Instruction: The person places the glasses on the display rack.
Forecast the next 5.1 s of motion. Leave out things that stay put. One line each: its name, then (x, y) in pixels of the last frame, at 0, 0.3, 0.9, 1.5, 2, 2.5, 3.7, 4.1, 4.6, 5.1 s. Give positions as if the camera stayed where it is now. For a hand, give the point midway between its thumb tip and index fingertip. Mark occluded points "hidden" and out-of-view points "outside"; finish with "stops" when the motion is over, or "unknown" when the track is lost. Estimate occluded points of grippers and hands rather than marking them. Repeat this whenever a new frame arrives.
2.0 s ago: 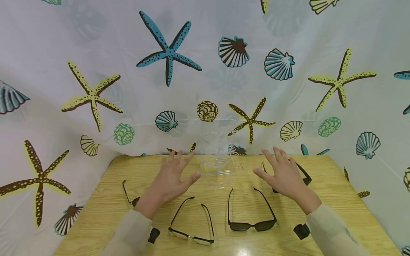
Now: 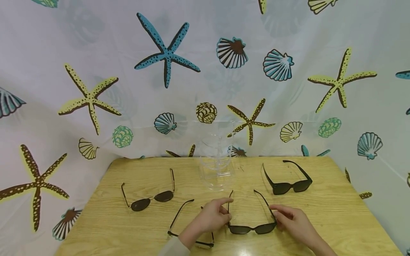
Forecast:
black thin-framed sunglasses: (252, 228) (252, 228) (249, 224) (238, 210) (230, 197) (226, 187) (221, 175) (220, 173) stops
left hand: (220, 199) (220, 201) (216, 198) (205, 188) (199, 178) (195, 170) (194, 164) (193, 162) stops
right hand: (253, 200) (252, 201) (248, 197) (237, 184) (230, 173) (226, 167) (220, 160) stops

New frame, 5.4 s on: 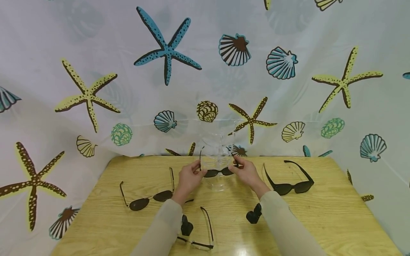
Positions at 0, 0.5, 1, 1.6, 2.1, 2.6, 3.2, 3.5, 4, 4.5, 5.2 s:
clear-lens half-rim eyeglasses: (190, 242) (190, 242) (190, 242) (190, 242) (190, 242) (190, 242) (189, 241) (190, 241) (193, 236) (203, 217) (215, 196)
left hand: (193, 160) (193, 160) (192, 161) (176, 175) (167, 195) (164, 207) (165, 212) (166, 216) (167, 215) (173, 198) (185, 182)
right hand: (219, 157) (219, 158) (219, 158) (222, 168) (213, 191) (204, 211) (199, 229) (199, 229) (202, 219) (212, 202) (222, 180)

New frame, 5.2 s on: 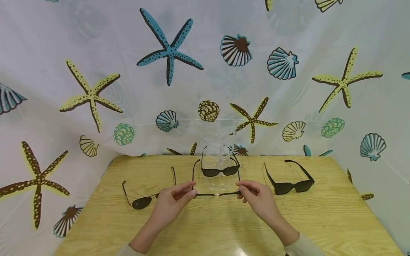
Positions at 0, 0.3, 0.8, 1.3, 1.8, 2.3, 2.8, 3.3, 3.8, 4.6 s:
clear-lens half-rim eyeglasses: (217, 195) (220, 186) (222, 172) (223, 165) (223, 160) stops
left hand: (187, 181) (190, 174) (194, 163) (196, 157) (196, 152) (196, 152) (195, 153) (195, 152) (190, 153) (152, 172)
right hand: (223, 179) (226, 171) (226, 159) (225, 153) (224, 149) (224, 150) (223, 150) (223, 150) (224, 150) (209, 165)

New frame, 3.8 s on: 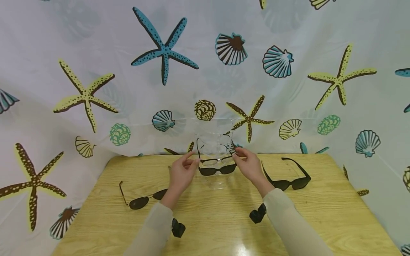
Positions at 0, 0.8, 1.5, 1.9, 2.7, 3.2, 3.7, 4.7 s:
left hand: (187, 153) (149, 172) (127, 184) (120, 191) (122, 192) (124, 193) (125, 195) (129, 192)
right hand: (221, 149) (206, 164) (184, 173) (175, 178) (167, 180) (163, 182) (163, 184) (168, 178)

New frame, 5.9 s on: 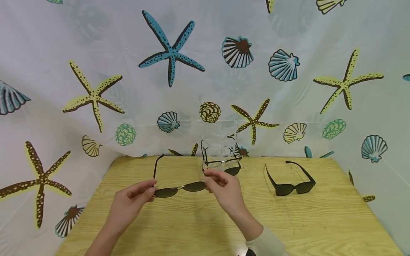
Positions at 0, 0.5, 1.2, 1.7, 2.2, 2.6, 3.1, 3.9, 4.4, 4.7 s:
metal-framed aviator sunglasses: (180, 188) (193, 187) (213, 179) (219, 168) (223, 160) (223, 156) (225, 152) stops
left hand: (151, 179) (162, 175) (181, 168) (187, 159) (190, 152) (191, 150) (193, 146) stops
right hand: (194, 171) (206, 173) (224, 165) (229, 155) (230, 148) (230, 145) (231, 143) (229, 139) stops

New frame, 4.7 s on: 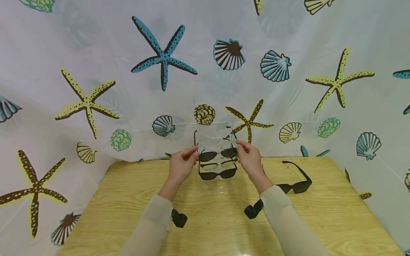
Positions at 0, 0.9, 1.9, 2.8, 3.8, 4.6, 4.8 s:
left hand: (189, 147) (189, 148) (189, 147) (205, 168) (251, 177) (258, 177) (258, 178)
right hand: (223, 141) (223, 141) (225, 141) (249, 153) (288, 163) (288, 169) (288, 171)

